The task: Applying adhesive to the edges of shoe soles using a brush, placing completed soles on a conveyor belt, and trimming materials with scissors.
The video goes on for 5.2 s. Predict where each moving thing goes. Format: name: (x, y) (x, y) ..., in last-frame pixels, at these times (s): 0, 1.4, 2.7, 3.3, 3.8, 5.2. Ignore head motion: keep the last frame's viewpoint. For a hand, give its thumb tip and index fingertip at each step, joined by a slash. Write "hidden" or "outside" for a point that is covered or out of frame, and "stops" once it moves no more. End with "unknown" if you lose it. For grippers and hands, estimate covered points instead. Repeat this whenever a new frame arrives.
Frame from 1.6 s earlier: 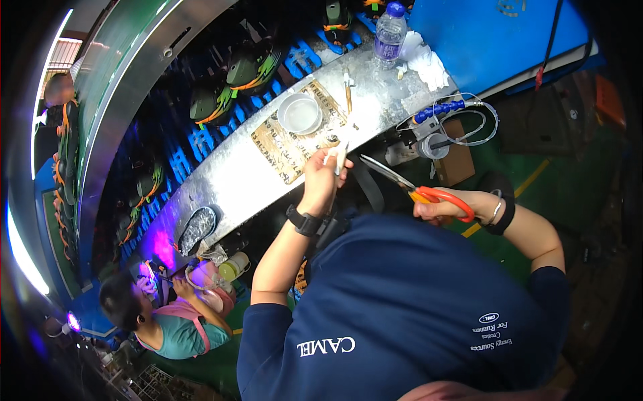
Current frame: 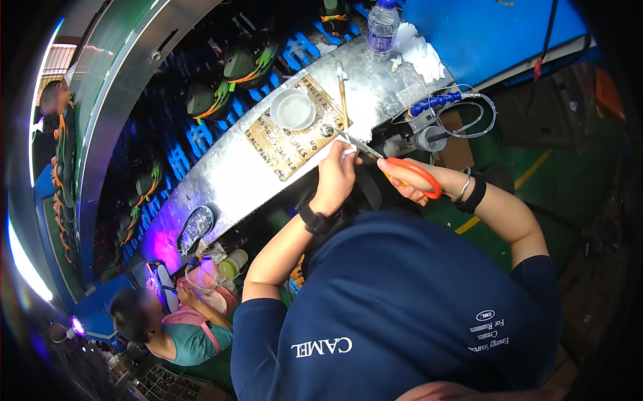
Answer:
red and yellow handled scissors: (394, 168) (393, 173) (513, 143) (378, 81) (363, 80) (363, 80)
wooden brush wrapped in white cloth: (348, 152) (344, 143) (292, 149) (299, 171) (320, 165) (333, 200)
left hand: (350, 152)/(351, 152) (351, 135)/(356, 147) (285, 133)/(295, 126) (294, 155)/(304, 146) (309, 150)/(328, 146) (318, 169)/(343, 172)
right hand: (385, 161)/(403, 184) (378, 174)/(396, 194) (516, 157)/(512, 166) (380, 85)/(388, 75) (287, 104)/(280, 119) (306, 147)/(304, 168)

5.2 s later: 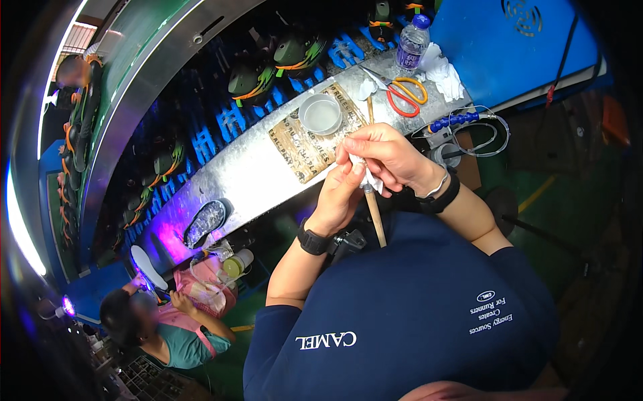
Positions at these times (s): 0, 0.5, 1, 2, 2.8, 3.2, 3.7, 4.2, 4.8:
wooden brush wrapped in white cloth: (370, 196) (370, 191) (377, 192) (371, 193) (364, 178) (366, 177) (366, 175) (367, 182) (360, 167)
left hand: (359, 164)/(381, 171) (348, 145)/(368, 143) (363, 154)/(385, 158) (378, 188)/(388, 195) (365, 168)/(376, 174) (367, 167)/(384, 176) (363, 164)/(382, 173) (364, 173)/(385, 179) (367, 161)/(381, 159)
right hand: (351, 142)/(345, 163) (350, 136)/(335, 147) (365, 139)/(354, 163) (370, 170)/(354, 180) (364, 153)/(346, 162) (367, 129)/(348, 136) (371, 112)/(343, 129) (373, 128)/(344, 136) (366, 106)/(343, 115)

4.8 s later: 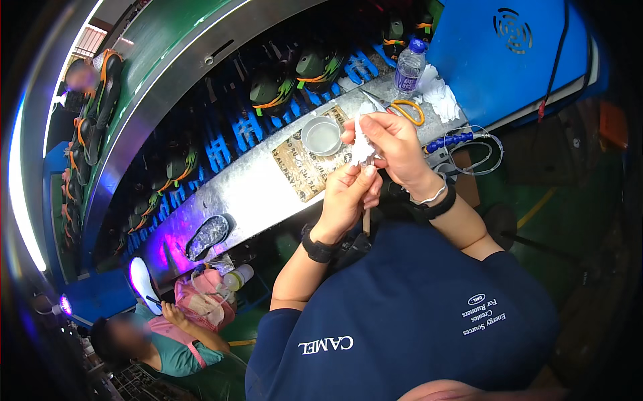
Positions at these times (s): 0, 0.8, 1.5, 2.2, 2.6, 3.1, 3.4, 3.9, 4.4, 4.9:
wooden brush wrapped in white cloth: (364, 172) (374, 131) (365, 127) (369, 58) (348, 53) (375, 89) (408, 116) (312, 79) (298, 154) (300, 160)
black shoe sole with orange heel: (108, 88) (108, 88) (108, 88) (108, 88) (108, 88) (108, 88) (124, 79) (161, 154) (240, 233) (212, 170)
left hand: (370, 167)/(383, 167) (351, 171)/(346, 148) (259, 183)/(262, 174) (235, 175)/(234, 164) (187, 179)/(186, 169) (99, 96)/(97, 109) (127, 87)/(118, 89) (146, 171)/(152, 127) (193, 210)/(220, 202) (224, 198)/(217, 171)
right hand: (370, 118)/(349, 126) (364, 112)/(359, 115) (365, 130)/(359, 121) (382, 49)/(368, 57) (357, 43)/(351, 52) (384, 83)/(378, 83) (415, 112)/(409, 109) (310, 84)/(305, 65) (286, 164)/(273, 153) (285, 165)/(281, 158)

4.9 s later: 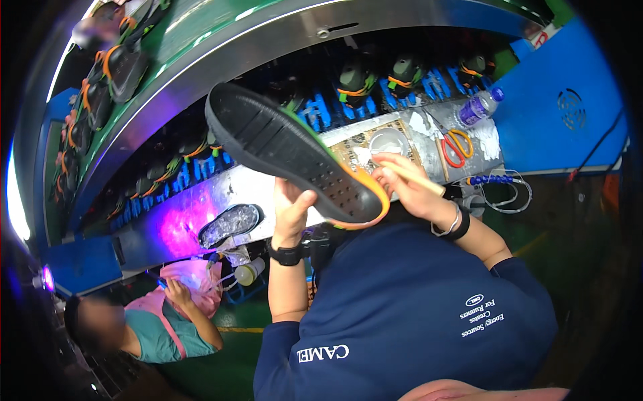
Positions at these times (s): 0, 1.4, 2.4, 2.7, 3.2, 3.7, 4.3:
wooden brush wrapped in white cloth: (400, 171) (419, 145) (424, 152) (422, 151) (426, 169) (429, 154) (427, 158)
black shoe sole with orange heel: (296, 155) (276, 167) (272, 125) (268, 128) (265, 138) (270, 125) (290, 119)
left hand: (312, 194)/(294, 157) (278, 200)/(271, 167) (316, 199)/(293, 155) (321, 203)/(301, 163) (329, 215)/(315, 174) (312, 194)/(305, 174) (322, 169)/(287, 113)
right hand: (385, 172)/(374, 162) (406, 150)/(407, 148) (408, 165)/(403, 156) (400, 166)/(394, 161) (404, 180)/(398, 175) (415, 167)/(406, 158) (404, 169)/(401, 168)

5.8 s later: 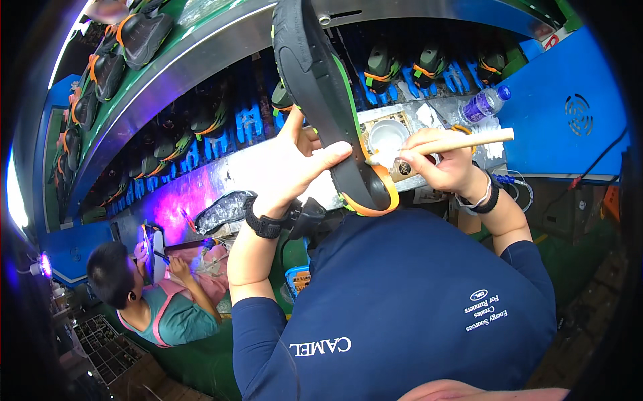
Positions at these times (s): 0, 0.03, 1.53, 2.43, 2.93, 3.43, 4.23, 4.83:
wooden brush wrapped in white cloth: (438, 146) (438, 144) (433, 84) (519, 115) (560, 168) (555, 181) (511, 126) (483, 141)
black shoe sole with orange heel: (332, 110) (332, 110) (338, 119) (340, 94) (424, 7) outside outside hidden
black shoe sole with orange heel: (144, 38) (144, 38) (144, 38) (144, 38) (144, 38) (144, 38) (131, 32) (101, 70)
left hand: (349, 147)/(323, 96) (350, 149)/(324, 97) (357, 171)/(323, 102) (321, 136)/(320, 88) outside outside (121, 37)/(99, 61) (108, 56)/(95, 46)
right hand: (408, 158)/(407, 158) (408, 156)/(406, 156) (392, 87)/(390, 84) (526, 119)/(513, 102) (557, 174)/(560, 159) (555, 184)/(556, 172) (522, 126)/(509, 114) (475, 137)/(467, 131)

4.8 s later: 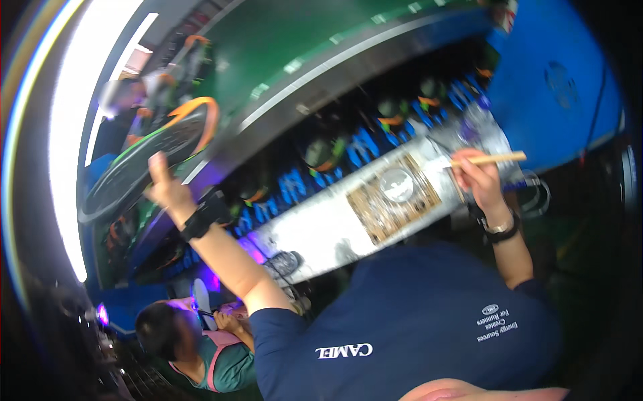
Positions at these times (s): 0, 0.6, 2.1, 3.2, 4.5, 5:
wooden brush wrapped in white cloth: (474, 160) (422, 176) (407, 175) (405, 175) (333, 170) (411, 176)
black shoe sole with orange heel: (151, 160) (276, 248) (279, 176) (300, 177) (299, 203) (287, 193)
left hand: (160, 157)/(144, 146) (254, 264)/(277, 234) (329, 233)/(310, 206) (321, 215)/(297, 175) (302, 243)/(286, 189) (267, 215)/(271, 169)
right hand: (466, 160)/(458, 157) (414, 181)/(415, 177) (393, 187)/(388, 180) (389, 184)/(384, 184) (313, 173)/(308, 168) (407, 181)/(401, 169)

